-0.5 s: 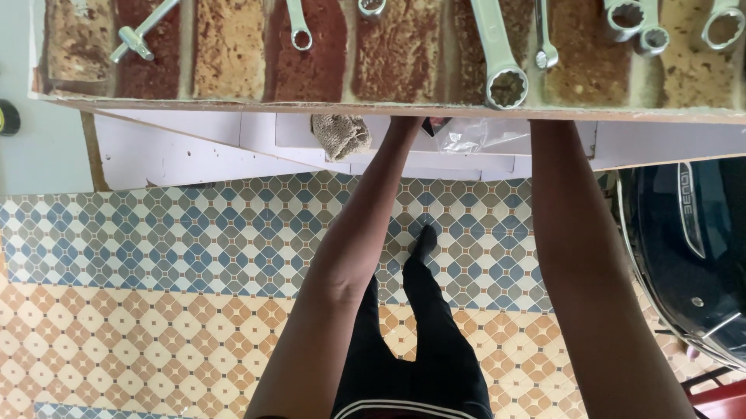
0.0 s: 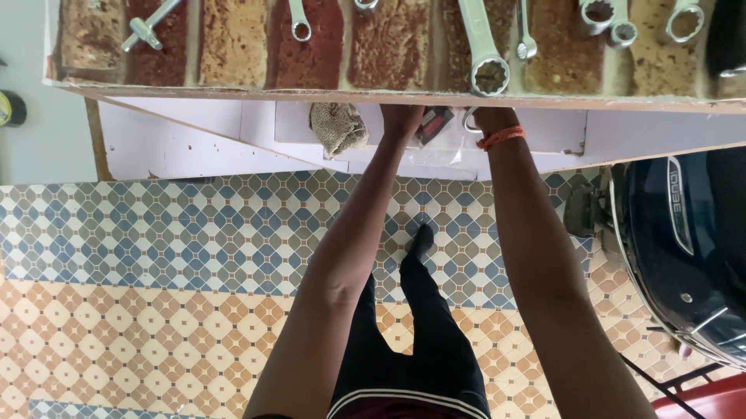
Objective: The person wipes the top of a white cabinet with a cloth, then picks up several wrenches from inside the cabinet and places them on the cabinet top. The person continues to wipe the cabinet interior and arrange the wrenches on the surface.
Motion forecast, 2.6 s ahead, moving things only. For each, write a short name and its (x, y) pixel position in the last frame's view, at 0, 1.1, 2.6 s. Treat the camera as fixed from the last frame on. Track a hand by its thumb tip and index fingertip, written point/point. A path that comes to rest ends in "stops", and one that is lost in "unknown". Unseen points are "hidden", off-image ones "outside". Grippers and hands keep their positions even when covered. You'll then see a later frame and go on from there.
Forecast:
clear plastic bag with small black and red items: (445, 135) (505, 270) (480, 291)
left hand: (422, 90)/(417, 90) (494, 267)/(491, 239) (487, 296)/(476, 277)
right hand: (450, 67)/(452, 49) (493, 282)/(505, 267) (484, 295)/(488, 290)

